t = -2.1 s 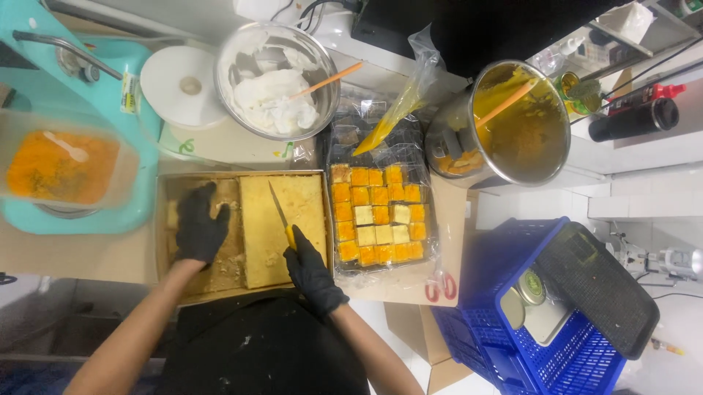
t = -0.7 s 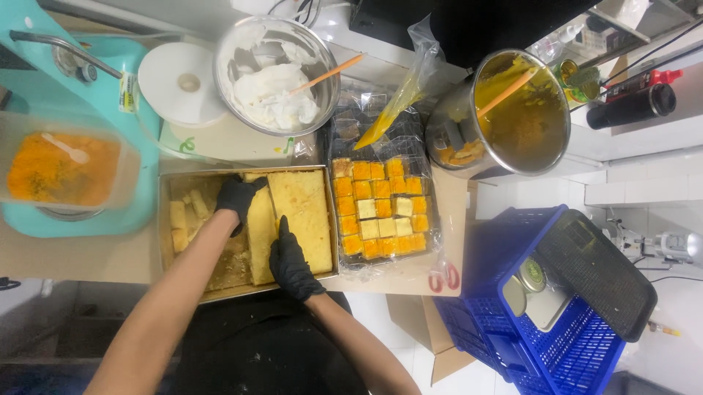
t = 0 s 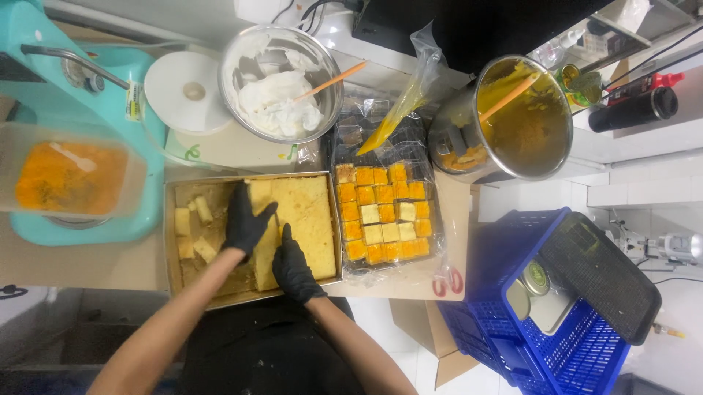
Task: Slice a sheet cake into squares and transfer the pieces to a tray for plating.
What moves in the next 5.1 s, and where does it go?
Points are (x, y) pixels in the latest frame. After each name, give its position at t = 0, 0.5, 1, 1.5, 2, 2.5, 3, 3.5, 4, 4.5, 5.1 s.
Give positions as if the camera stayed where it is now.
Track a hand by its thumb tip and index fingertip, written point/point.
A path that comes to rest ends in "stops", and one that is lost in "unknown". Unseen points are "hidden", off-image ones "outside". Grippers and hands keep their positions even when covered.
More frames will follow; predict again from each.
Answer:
yellow-handled knife: (280, 228) (280, 243) (288, 270) (292, 282) (301, 280) (341, 261) (357, 274) (377, 258) (386, 239) (390, 241) (345, 242)
sponge cake strip: (265, 235) (265, 224) (269, 225) (270, 228) (268, 231) (269, 239) (263, 241) (262, 240) (288, 238) (295, 235) (296, 235)
long thin sponge cake strip: hidden hidden hidden hidden hidden hidden hidden hidden hidden (277, 203) (234, 222)
left hand: (277, 198)/(247, 184) (279, 227)/(259, 210) (273, 233)/(251, 209) (274, 237)/(252, 214) (276, 233)/(255, 212) (280, 219)/(247, 208) (261, 233)/(257, 216) (260, 250)/(257, 215) (317, 244)/(301, 194) (281, 226)/(270, 191) (314, 235)/(305, 215)
right hand: (278, 251)/(287, 226) (280, 273)/(291, 245) (291, 290)/(293, 279) (294, 310)/(299, 293) (314, 275)/(317, 277) (359, 267)/(350, 265) (388, 290)/(370, 277) (408, 272)/(387, 260) (406, 264)/(391, 244) (410, 263)/(395, 245) (366, 264)/(356, 241)

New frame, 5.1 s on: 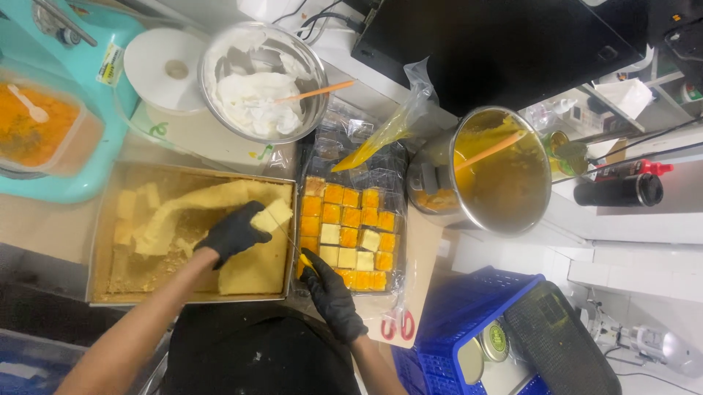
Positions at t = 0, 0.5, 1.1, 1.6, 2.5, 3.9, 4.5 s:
yellow-handled knife: (299, 253) (296, 259) (280, 242) (295, 286) (257, 279) stops
browned cake square: hidden hidden (276, 214) (278, 207) (316, 193) (320, 205) (316, 203)
left hand: (266, 239)/(264, 216) (262, 230)/(260, 211) (263, 225)/(262, 221) (278, 204)/(258, 223) (318, 205)/(312, 189) (314, 216)/(321, 181) (261, 233)/(253, 213)
right hand: (310, 280)/(306, 254) (305, 281)/(302, 258) (293, 262)/(290, 239) (314, 308)/(306, 283) (320, 205)/(329, 190) (317, 207)/(322, 196) (311, 201)/(313, 198)

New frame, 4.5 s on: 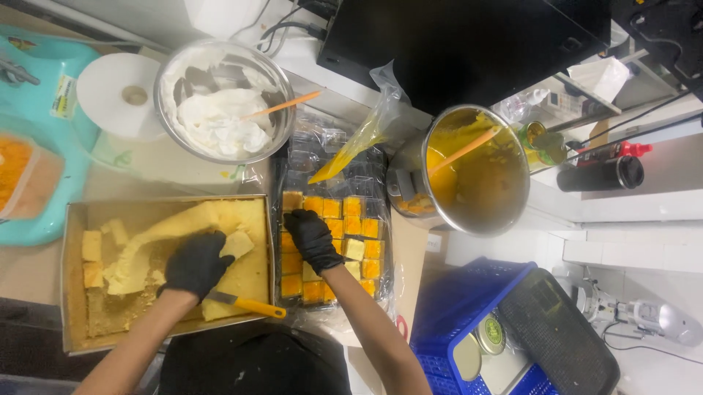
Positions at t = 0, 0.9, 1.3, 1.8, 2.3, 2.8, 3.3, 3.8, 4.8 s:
yellow-handled knife: (238, 302) (238, 302) (248, 311) (246, 311) (272, 281) (277, 286) (277, 283) (266, 282) (243, 280)
sponge cake strip: (211, 263) (217, 251) (236, 248) (227, 252) (223, 264) (227, 270) (229, 278) (238, 260) (238, 260)
pale cake square: hidden hidden hidden hidden hidden (247, 247) (251, 248) (243, 252) (321, 224)
left hand: (234, 258)/(225, 238) (226, 254)/(226, 233) (239, 243)/(245, 229) (226, 255)/(235, 236) (223, 266)/(230, 256) (232, 269)/(241, 253) (236, 267)/(244, 256) (227, 255)/(236, 256) (313, 226)/(313, 211)
right hand: (285, 218)/(287, 213) (271, 253)/(278, 240) (258, 313)/(254, 307) (264, 319)/(267, 308) (288, 307)/(284, 285) (291, 310)/(288, 289) (291, 303)/(284, 281) (297, 299)/(275, 274) (324, 226)/(331, 214)

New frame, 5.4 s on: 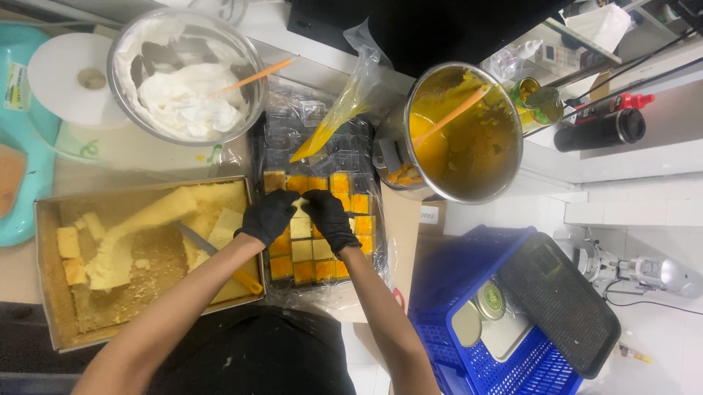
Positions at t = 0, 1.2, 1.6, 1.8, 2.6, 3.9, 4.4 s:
yellow-handled knife: (220, 257) (220, 257) (219, 261) (220, 258) (262, 264) (232, 264) (228, 268)
sponge cake strip: (221, 234) (221, 234) (223, 241) (224, 238) (215, 252) (195, 257) (195, 257)
pale cake square: hidden hidden hidden hidden (228, 227) (203, 235) (240, 203)
left hand: (298, 207)/(298, 191) (221, 240)/(206, 236) (224, 268)/(208, 250) (220, 267)/(202, 249) (217, 246)/(215, 231) (196, 243)/(192, 236) (235, 209)/(225, 198)
right hand: (301, 205)/(303, 193) (293, 211)/(293, 204) (233, 282)/(225, 256) (236, 277)/(230, 251) (281, 278)/(281, 259) (225, 267)/(251, 261) (236, 282)/(240, 260)

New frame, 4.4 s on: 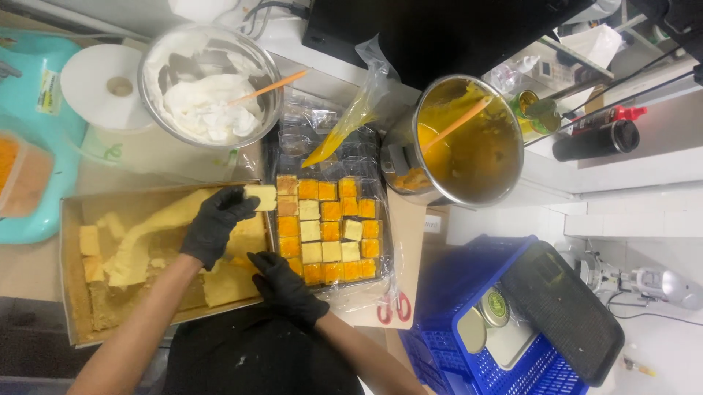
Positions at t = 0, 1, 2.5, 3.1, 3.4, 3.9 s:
yellow-handled knife: (244, 263) (229, 256) stops
pale cake square: (260, 197) (383, 263) (295, 257) (291, 236) (291, 227) (289, 224)
left hand: (256, 203)/(246, 193) (298, 251)/(289, 235) (298, 273)/(303, 236) (292, 248)/(295, 219) (290, 239)/(294, 209) (294, 230)/(288, 218)
right hand: (253, 275)/(257, 254) (390, 270)/(393, 261) (305, 261)/(310, 250) (301, 251)/(309, 240) (298, 233)/(303, 225) (291, 224)/(295, 212)

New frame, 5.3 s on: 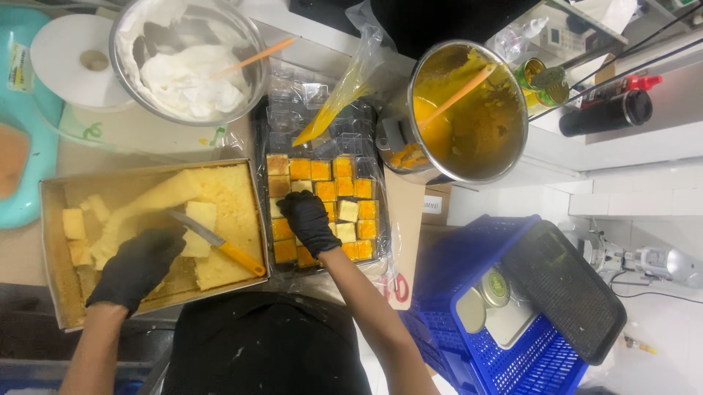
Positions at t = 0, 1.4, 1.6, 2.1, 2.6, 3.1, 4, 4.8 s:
yellow-handled knife: (219, 242) (237, 244) (241, 239) (244, 240) (231, 223) (232, 224) (224, 232) (224, 232)
long thin sponge cake strip: (143, 204) (142, 225) (149, 228) (181, 231) (180, 240) (186, 228) stops
pale cake square: hidden hidden hidden hidden (215, 199) (191, 175) (312, 256) (303, 252)
left hand: (177, 246)/(176, 238) (158, 224)/(165, 180) (159, 212)/(156, 180) (199, 214)/(201, 197) (204, 217)/(203, 205) (192, 178)/(186, 184) (310, 269)/(309, 246) (290, 251)/(287, 237)
right hand: (284, 207)/(283, 205) (238, 262)/(237, 242) (241, 258)/(246, 241) (246, 249)/(245, 227) (238, 232)/(251, 228) (240, 243)/(236, 220) (315, 256)/(324, 242) (304, 258)/(306, 245)

